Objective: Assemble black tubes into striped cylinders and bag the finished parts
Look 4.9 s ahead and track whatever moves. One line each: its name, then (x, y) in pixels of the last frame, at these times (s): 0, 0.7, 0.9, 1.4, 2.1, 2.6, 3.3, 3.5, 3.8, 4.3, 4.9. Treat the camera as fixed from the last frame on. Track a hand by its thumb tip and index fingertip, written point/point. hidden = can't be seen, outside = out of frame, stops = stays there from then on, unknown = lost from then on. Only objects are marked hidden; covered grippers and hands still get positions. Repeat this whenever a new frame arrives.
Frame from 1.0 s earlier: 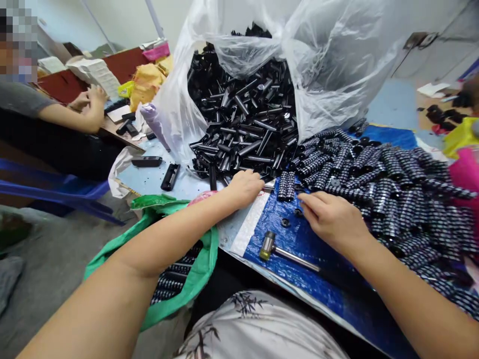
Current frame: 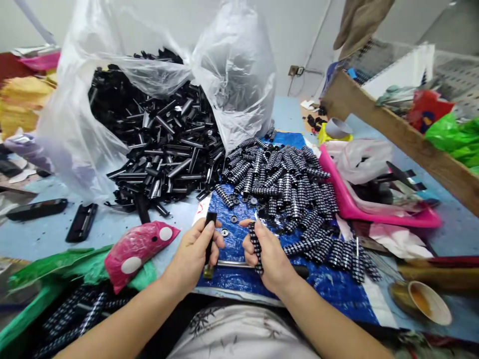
small mallet with yellow tip: (241, 265) (241, 265) (241, 265) (241, 265) (230, 256) (225, 290) (235, 276) stops
black plastic tube: (209, 237) (219, 245) (216, 235) (215, 264) (204, 245) (182, 269) hidden hidden hidden hidden hidden
striped cylinder shell: (255, 247) (233, 251) (228, 263) (224, 261) (207, 244) (189, 266) hidden hidden hidden hidden hidden
black plastic tube: (142, 208) (142, 208) (142, 208) (142, 208) (142, 208) (142, 208) (128, 208) (135, 221) (182, 230) (219, 237) (221, 236)
striped cylinder shell: (225, 195) (225, 195) (225, 195) (225, 195) (225, 195) (225, 195) (224, 200) (226, 201) (252, 226) (250, 242) (229, 259)
left hand: (220, 221)/(222, 226) (241, 249)/(235, 255) (219, 231)/(229, 249) (223, 248)/(227, 245) (214, 258)/(204, 252) (184, 286)/(181, 276) (136, 209)/(134, 209) (138, 222)/(136, 216) (188, 223)/(191, 218) (239, 243)/(228, 243) (219, 233)/(227, 255)
right hand: (256, 219)/(241, 225) (232, 274)/(240, 233) (224, 282)/(236, 237) (224, 296)/(239, 237) (241, 263)/(234, 252) (244, 290)/(235, 281) (224, 208)/(230, 202) (230, 205)/(232, 200) (256, 213)/(260, 213) (258, 218)/(244, 225) (229, 278)/(238, 236)

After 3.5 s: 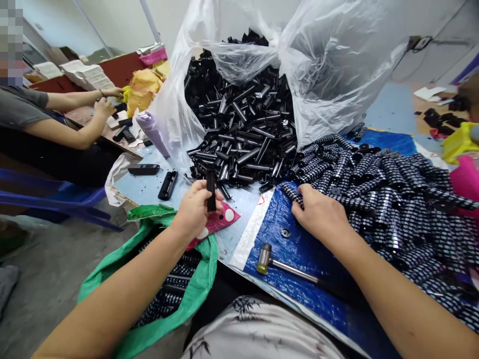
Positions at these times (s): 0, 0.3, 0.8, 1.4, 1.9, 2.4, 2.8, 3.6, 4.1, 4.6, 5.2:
small mallet with yellow tip: (309, 277) (309, 277) (309, 277) (309, 277) (309, 277) (332, 267) (315, 280) (302, 277) (326, 277) stops
black plastic tube: (211, 191) (252, 212) (294, 232) (298, 232) (298, 267) (265, 237) (263, 237) hidden hidden hidden hidden
striped cylinder shell: (292, 194) (332, 232) (337, 251) (312, 262) (307, 269) (265, 237) (263, 238) hidden hidden hidden hidden
black plastic tube: hidden hidden hidden hidden hidden hidden hidden hidden hidden (243, 208) (295, 231)
striped cylinder shell: hidden hidden hidden hidden hidden hidden hidden hidden (357, 202) (360, 228) (348, 267)
left hand: (214, 193)/(212, 187) (261, 207)/(262, 203) (324, 248)/(304, 242) (301, 228)/(299, 254) (316, 251)/(307, 251) (268, 249)/(262, 241) (269, 255)/(262, 240) (214, 193)/(220, 193) (224, 190)/(223, 194) (260, 182)/(254, 197) (313, 234)/(305, 245)
right hand: (297, 201)/(299, 195) (347, 220)/(343, 220) (354, 226)/(325, 229) (299, 279)/(335, 241) (294, 289)/(325, 247) (337, 283)/(330, 269) (314, 285)/(304, 267) (303, 274)/(305, 262) (356, 203)/(355, 196) (401, 221)/(376, 225) (367, 235)/(338, 235)

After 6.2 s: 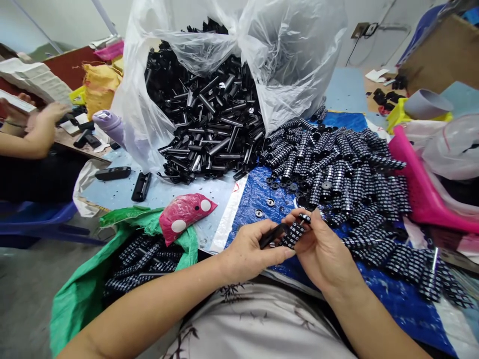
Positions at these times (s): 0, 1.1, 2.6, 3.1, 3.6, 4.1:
small mallet with yellow tip: (281, 243) (281, 243) (281, 243) (281, 243) (281, 243) (296, 232)
black plastic tube: (272, 235) (267, 226) (271, 220) (267, 226) (264, 239) (239, 226)
striped cylinder shell: (296, 231) (301, 231) (288, 218) (270, 244) (269, 240) (239, 226)
left hand: (295, 254)/(280, 248) (288, 226)/(280, 234) (295, 233)/(282, 231) (271, 209)/(273, 224) (277, 221)/(271, 227) (246, 235)/(237, 232)
right hand: (315, 209)/(295, 213) (310, 215)/(295, 213) (293, 218)/(293, 194) (261, 264)/(284, 220) (260, 273)/(292, 214) (299, 248)/(291, 230)

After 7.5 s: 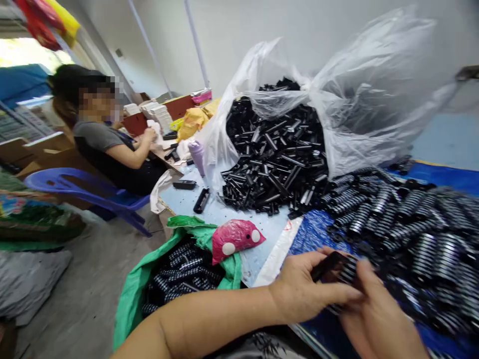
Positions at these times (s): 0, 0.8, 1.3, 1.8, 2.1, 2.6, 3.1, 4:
small mallet with yellow tip: (355, 316) (355, 316) (344, 312) (344, 289) (311, 313) (343, 307) (368, 308) (368, 308)
black plastic tube: (326, 266) (327, 284) (288, 244) (288, 252) (287, 260) hidden hidden hidden
striped cylinder shell: hidden (334, 286) (288, 244) (288, 252) (287, 260) hidden hidden hidden
striped cylinder shell: hidden hidden hidden hidden hidden hidden (463, 242) (376, 301)
left hand: (358, 288)/(338, 278) (348, 268)/(343, 276) (298, 253)/(295, 249) (299, 270)/(289, 258) (299, 271)/(288, 258) (258, 212)/(257, 213) (268, 193)/(266, 196) (317, 235)/(308, 230)

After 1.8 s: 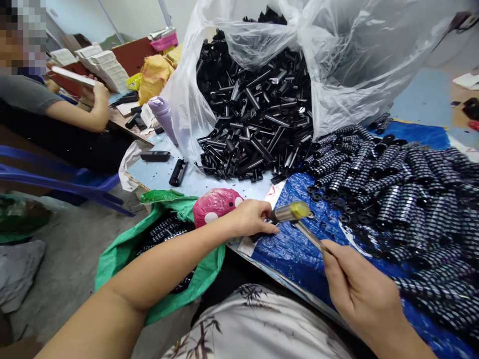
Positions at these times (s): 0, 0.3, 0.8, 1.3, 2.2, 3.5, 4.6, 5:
small mallet with yellow tip: (320, 246) (289, 271) (317, 262) (342, 261) (342, 261) (342, 261) (297, 269) (315, 267)
black plastic tube: hidden hidden hidden hidden (279, 211) (309, 247) (278, 221) hidden
striped cylinder shell: hidden hidden hidden (420, 192) (346, 251) (316, 248) (278, 221) (198, 256)
left hand: (279, 234)/(269, 224) (278, 234)/(269, 224) (237, 182)/(236, 184) (248, 162)/(246, 165) (297, 199)/(288, 195) (332, 235)/(319, 234) (282, 237)/(274, 224) (222, 229)/(224, 225)
right hand: (321, 259)/(314, 242) (298, 279)/(290, 265) (310, 264)/(310, 254) (404, 193)/(421, 188) (355, 215)/(326, 220) (300, 268)/(345, 227) (302, 275)/(295, 261) (317, 274)/(315, 263)

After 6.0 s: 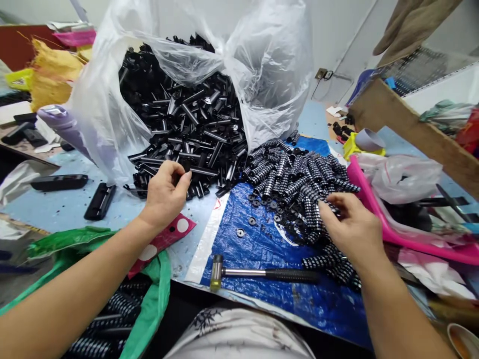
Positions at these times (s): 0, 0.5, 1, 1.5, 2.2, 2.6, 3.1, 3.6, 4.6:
small mallet with yellow tip: (266, 274) (266, 274) (266, 274) (266, 274) (278, 265) (273, 280) (257, 292) (257, 285) (269, 283)
black plastic tube: (177, 179) (233, 229) (246, 249) (252, 264) (224, 243) (222, 245) (146, 300) hidden hidden
striped cylinder shell: (333, 209) (285, 250) (262, 248) (256, 266) (224, 243) (222, 245) (146, 300) hidden hidden
left hand: (190, 174)/(184, 174) (246, 224)/(244, 233) (275, 262)/(261, 261) (265, 246)/(262, 249) (226, 256)/(222, 246) (230, 260)/(218, 248) (161, 304)/(165, 280) (198, 178)/(206, 173) (247, 237)/(242, 239)
right hand: (317, 203)/(323, 200) (296, 220)/(272, 226) (254, 280)/(281, 229) (248, 285)/(270, 246) (281, 278)/(276, 265) (267, 279)/(257, 264) (264, 295)/(259, 284) (258, 285)/(256, 273) (296, 228)/(277, 236)

